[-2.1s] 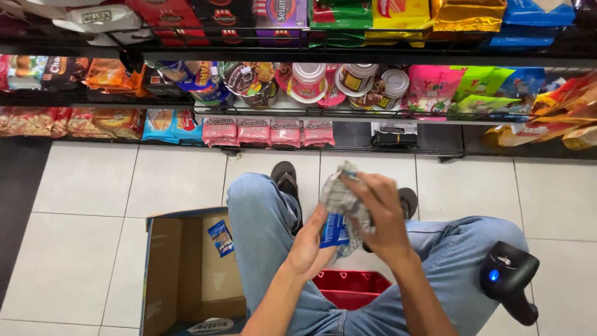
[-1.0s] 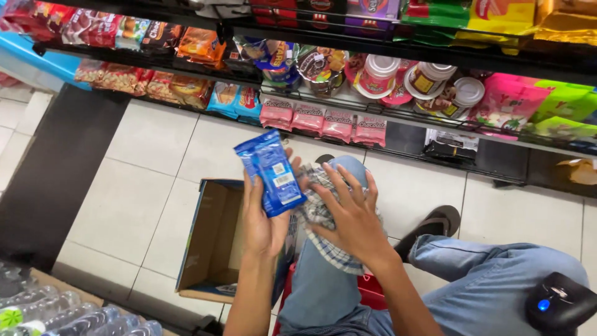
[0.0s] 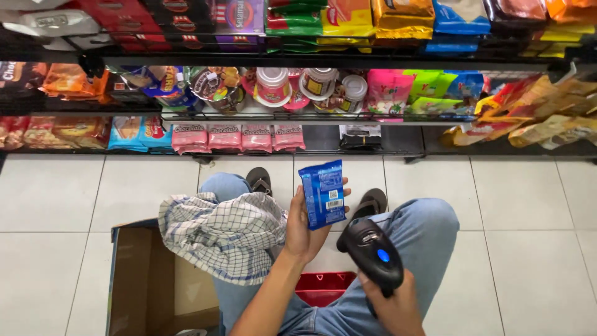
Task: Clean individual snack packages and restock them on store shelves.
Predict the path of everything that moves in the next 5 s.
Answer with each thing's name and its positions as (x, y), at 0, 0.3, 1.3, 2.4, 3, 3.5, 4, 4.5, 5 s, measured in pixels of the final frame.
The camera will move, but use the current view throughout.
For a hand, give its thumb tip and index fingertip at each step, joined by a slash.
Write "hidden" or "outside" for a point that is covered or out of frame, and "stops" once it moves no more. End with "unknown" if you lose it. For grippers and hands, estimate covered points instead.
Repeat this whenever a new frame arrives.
blue Bon Bon snack packet: (323, 194) (317, 192) (273, 143) outside outside outside outside hidden hidden
checkered cleaning cloth: (224, 233) (224, 233) (224, 233) (224, 233) (224, 233) (224, 233) (224, 233) (174, 243) (224, 216)
left hand: (298, 184)/(332, 173) (292, 184)/(325, 172) (267, 161)/(233, 102) outside outside outside (120, 48)/(115, 34) (184, 214)/(176, 206) (207, 256)/(198, 259)
right hand: (365, 274)/(368, 266) (357, 269)/(361, 260) (376, 178)/(374, 132) outside outside outside outside (206, 226)/(195, 182) (245, 237)/(230, 216)

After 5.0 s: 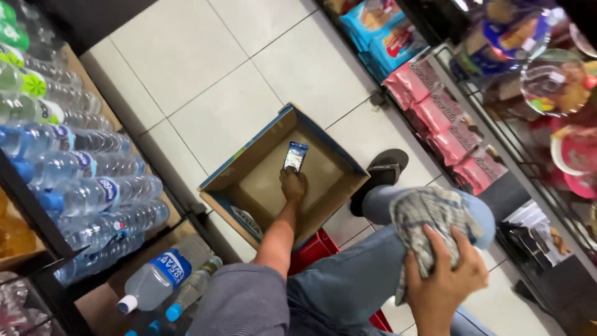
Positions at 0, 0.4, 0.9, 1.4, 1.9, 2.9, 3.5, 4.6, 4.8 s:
blue Bon Bon snack packet: (296, 157) (296, 154) (295, 161) (455, 248) (548, 318) (493, 324) (497, 284) (493, 279) (491, 292)
checkered cleaning cloth: (429, 229) (432, 215) (444, 243) outside outside outside outside outside outside
left hand: (299, 170)/(290, 164) (302, 163)/(284, 160) (296, 172)/(288, 170) (430, 265)/(424, 241) (504, 305)/(521, 289) (489, 319)/(510, 298) (477, 270)/(498, 255) (483, 280)/(492, 273) (481, 281)/(493, 278)
right hand: (406, 251)/(425, 228) (424, 247)/(443, 233) (427, 256)/(462, 238) outside outside outside outside/(488, 319) outside outside

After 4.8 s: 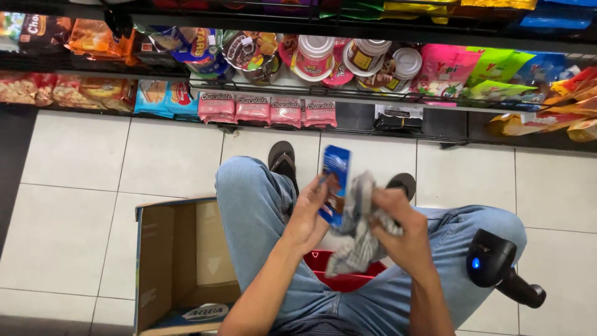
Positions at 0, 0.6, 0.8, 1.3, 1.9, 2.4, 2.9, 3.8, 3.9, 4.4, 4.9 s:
blue Bon Bon snack packet: (334, 184) (331, 185) (337, 196) (326, 174) (326, 174) (337, 190) (311, 192) (278, 194) (315, 189) (414, 192) (350, 157)
checkered cleaning cloth: (362, 226) (350, 190) (356, 190) (341, 205) (347, 208) (361, 206) (325, 183) (248, 209) stops
left hand: (322, 184)/(332, 173) (323, 191)/(339, 178) (331, 197)/(341, 180) (306, 175)/(344, 167) (306, 173)/(338, 162) (331, 189)/(341, 180) (292, 192)/(318, 181) (264, 205)/(249, 170) (306, 201)/(285, 166) (376, 204)/(370, 175) (350, 168)/(351, 152)
right hand: (368, 231)/(364, 200) (351, 211)/(350, 184) (355, 206)/(356, 177) (348, 227)/(330, 211) (352, 230)/(336, 217) (367, 211)/(368, 183) (324, 213)/(322, 188) (306, 255)/(311, 204) (323, 241)/(330, 203) (444, 196)/(463, 166) (471, 244)/(525, 200)

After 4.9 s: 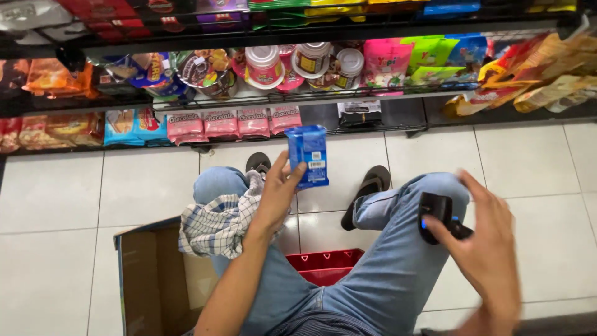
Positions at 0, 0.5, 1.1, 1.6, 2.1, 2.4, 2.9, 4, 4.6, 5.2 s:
blue Bon Bon snack packet: (308, 157) (301, 147) (289, 156) (206, 157) (205, 188) (207, 195) hidden outside outside outside
black barcode scanner: (438, 219) (375, 205) (407, 202) (416, 210) (401, 221) hidden hidden hidden hidden hidden
left hand: (308, 167)/(309, 152) (298, 164)/(294, 141) (279, 165)/(281, 141) (207, 157)/(227, 146) (205, 170)/(248, 170) (225, 142)/(254, 170) outside outside outside outside
right hand: (422, 222)/(461, 174) (369, 228)/(381, 212) (397, 228)/(418, 203) (416, 236)/(436, 190) (383, 199)/(394, 143) (251, 180)/(227, 122) outside outside outside outside

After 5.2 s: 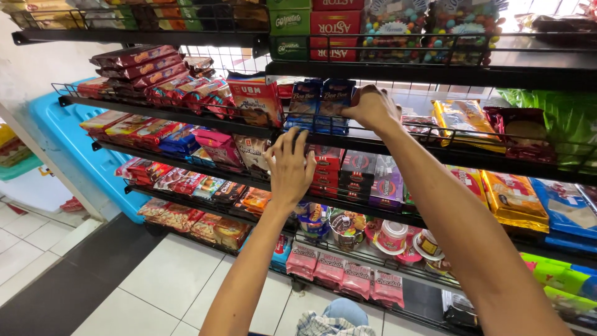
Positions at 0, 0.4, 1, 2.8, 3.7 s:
blue Bon Bon snack packet: (335, 104) (337, 106) (332, 118) hidden hidden
checkered cleaning cloth: (328, 327) (328, 327) (328, 327) hidden outside
left hand: (311, 154)/(304, 131) (309, 154)/(299, 127) (281, 247)/(266, 228) outside outside
right hand: (338, 113)/(355, 110) (334, 113)/(360, 112) (335, 231)/(351, 204) unknown

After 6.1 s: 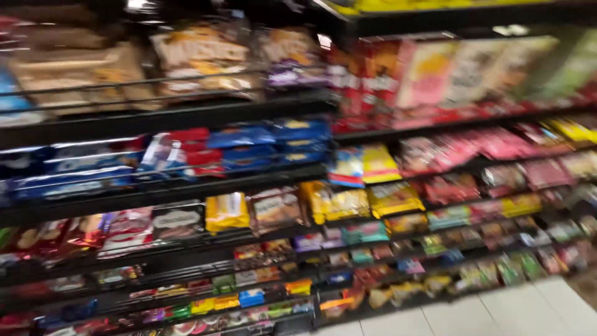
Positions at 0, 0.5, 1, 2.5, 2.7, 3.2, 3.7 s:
checkered cleaning cloth: hidden hidden (271, 331) outside outside (443, 289) (454, 275)
black barcode scanner: hidden hidden hidden outside outside (423, 263) (416, 236)

